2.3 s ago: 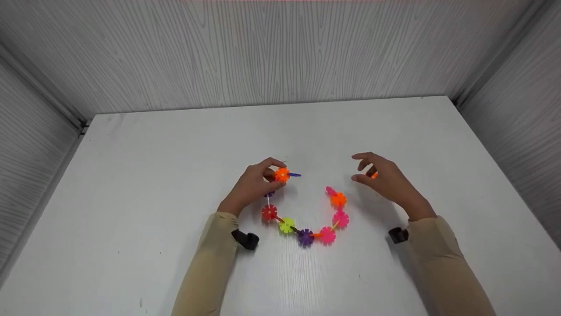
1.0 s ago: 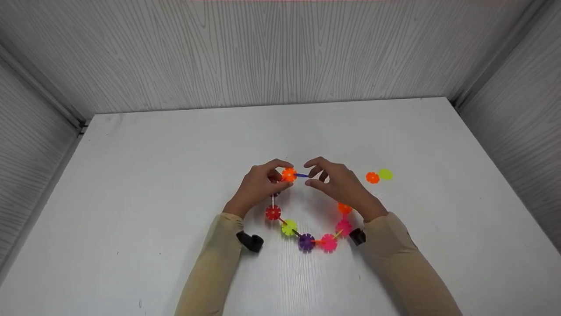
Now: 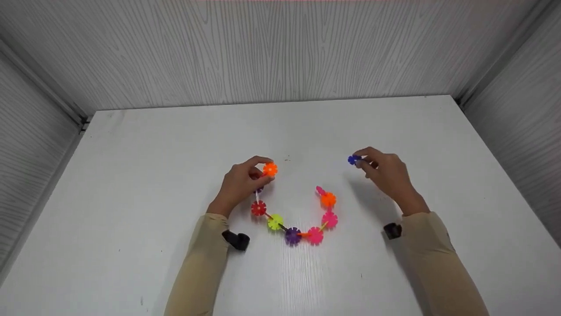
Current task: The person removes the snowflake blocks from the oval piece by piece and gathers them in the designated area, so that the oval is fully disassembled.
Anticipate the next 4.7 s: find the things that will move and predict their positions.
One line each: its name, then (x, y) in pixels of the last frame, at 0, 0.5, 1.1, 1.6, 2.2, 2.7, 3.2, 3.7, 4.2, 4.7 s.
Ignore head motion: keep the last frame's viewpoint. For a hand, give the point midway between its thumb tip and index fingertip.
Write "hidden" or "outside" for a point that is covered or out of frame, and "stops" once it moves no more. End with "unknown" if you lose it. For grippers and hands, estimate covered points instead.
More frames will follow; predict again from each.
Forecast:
multicolored snowflake block chain: (293, 236) (292, 235) (292, 235) (292, 235) (287, 237) (288, 237) (280, 238) stops
blue snowflake block: (354, 160) (369, 163) (367, 173) (361, 178) stops
orange snowflake block: (270, 169) (272, 168) (274, 168) (278, 169) (282, 172) (285, 171) (289, 173) (293, 176) stops
pink snowflake block: hidden hidden hidden (267, 175) (272, 175) (274, 175) (278, 175) (281, 176) (285, 174) (286, 175)
purple snowflake block: (259, 189) (261, 188) (260, 181) (259, 176) (262, 175) (264, 175) (267, 175) (270, 175) (275, 176) (276, 177)
left hand: (268, 167) (271, 166) (270, 165) (272, 167) (276, 168) (276, 171) (278, 171) (281, 173) stops
right hand: (351, 156) (366, 159) (364, 170) (360, 173) (358, 176) (352, 165) (339, 157) (320, 157) (301, 166) (293, 172)

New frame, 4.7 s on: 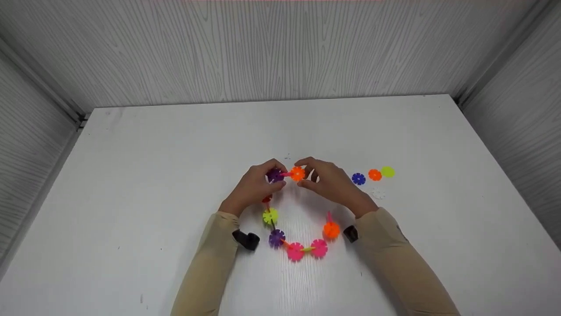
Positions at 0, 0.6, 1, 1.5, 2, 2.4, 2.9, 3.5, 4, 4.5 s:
multicolored snowflake block chain: (277, 238) (278, 240) (278, 240) (278, 241) (267, 235) (259, 231) (262, 233) stops
orange snowflake block: (297, 174) (298, 176) (302, 177) (305, 178) (312, 174) (374, 161) (391, 164) (396, 170) (394, 198) (394, 198)
pink snowflake block: (286, 174) (287, 176) (290, 176) (293, 177) (277, 171) (265, 166) (270, 168) (271, 168) (276, 170) (278, 171)
purple snowflake block: (276, 176) (276, 177) (278, 177) (282, 177) (265, 172) (252, 168) (257, 171) (260, 172) (264, 174) (266, 174)
red snowflake block: (266, 199) (267, 201) (269, 200) (270, 200) (256, 196) (245, 194) (251, 196) (253, 194) stops
right hand: (293, 171) (292, 174) (296, 174) (299, 176) (311, 171) (369, 159) (386, 162) (391, 168) (389, 175) (388, 175)

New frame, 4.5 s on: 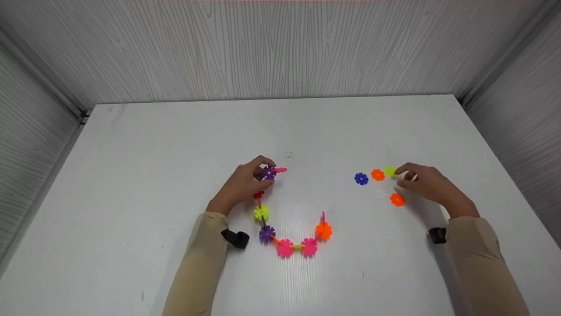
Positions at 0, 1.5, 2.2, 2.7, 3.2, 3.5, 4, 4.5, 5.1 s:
multicolored snowflake block chain: (267, 234) (268, 235) (268, 237) (269, 237) (266, 235) (253, 231) stops
pink snowflake block: (280, 170) (296, 176) (301, 178) (302, 178) (343, 168) (366, 163) (377, 166) (377, 171) (370, 183)
purple snowflake block: (268, 173) (284, 174) (289, 177) (291, 178) (285, 173) (272, 169) (274, 172) stops
red snowflake block: (259, 194) hidden hidden hidden hidden hidden hidden (257, 180) (259, 181)
left hand: (271, 171) (283, 171) (287, 175) (289, 175) (281, 172) (269, 167) (272, 170) stops
right hand: (391, 176) (329, 165) (306, 171) (302, 177) unknown

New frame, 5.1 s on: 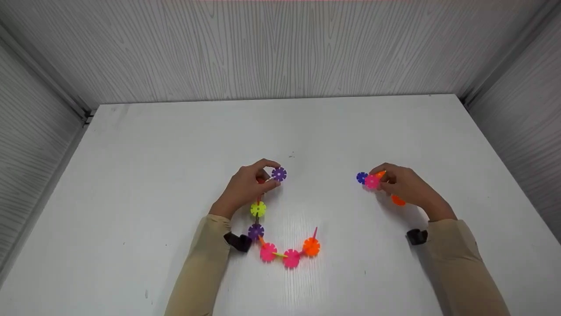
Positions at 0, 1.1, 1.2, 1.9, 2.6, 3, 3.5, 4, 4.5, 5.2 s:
pink snowflake block: (372, 182) (363, 190) stops
purple snowflake block: (279, 174) (280, 175) (280, 174) (292, 178) (299, 179) (301, 180) (303, 181) (319, 175) (361, 167) (368, 179)
white snowflake block: (269, 179) (272, 180) (272, 180) (283, 181) (290, 181) (291, 181) (292, 182) (285, 179) stops
red snowflake block: (261, 180) (263, 182) (263, 181) (271, 182) (276, 181) (278, 182) (279, 183) (272, 180) (267, 179) (273, 184)
left hand: (277, 172) (279, 173) (279, 173) (282, 176) (290, 176) (289, 179) (291, 181) (283, 179) (280, 177) (278, 182)
right hand: (372, 176) (363, 184) (363, 183) (341, 170) (312, 176) (303, 180) (296, 180) (313, 174) (353, 164) (364, 174)

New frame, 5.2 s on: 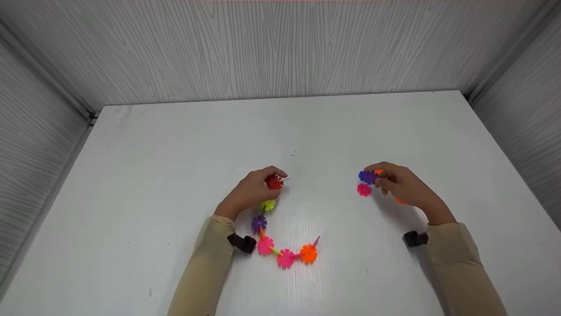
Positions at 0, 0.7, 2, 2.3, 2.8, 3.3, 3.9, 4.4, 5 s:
multicolored snowflake block chain: (259, 224) (260, 221) (259, 220) (261, 220) (262, 215) (262, 215) (263, 217) (252, 213) (255, 211)
purple snowflake block: (370, 177) (373, 194) (376, 201) stops
white snowflake block: (283, 177) (287, 177) (288, 177) (290, 177) (296, 178) (297, 179) (299, 181) (333, 167) (349, 163)
red snowflake block: (275, 183) (277, 181) (277, 181) (280, 181) (284, 179) (286, 179) (288, 181) (274, 176) (280, 176)
right hand: (366, 172) (372, 187) (374, 188) (366, 180) (330, 172) (307, 172) (300, 180) (333, 165) (352, 159)

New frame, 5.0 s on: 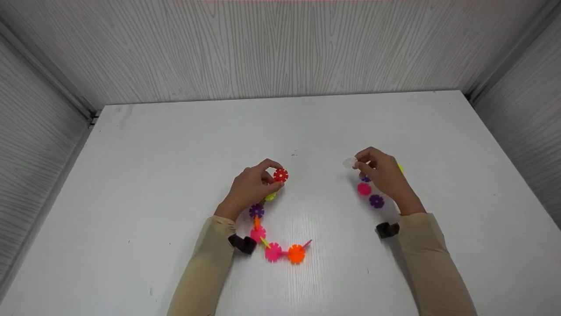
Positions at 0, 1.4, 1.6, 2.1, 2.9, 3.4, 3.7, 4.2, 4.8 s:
multicolored snowflake block chain: (256, 211) (257, 210) (257, 212) (258, 211) (263, 211) (264, 214) stops
white snowflake block: (350, 162) (349, 176) stops
red snowflake block: (280, 176) (282, 177) (284, 178) (288, 179) (295, 181) (297, 183) (300, 186) (303, 187) (306, 186)
left hand: (279, 173) (282, 175) (283, 175) (283, 176) (289, 180) (288, 186) (290, 189) (294, 189) (295, 188)
right hand: (352, 159) (349, 167) (347, 163) (327, 165) (306, 175) (301, 182) stops

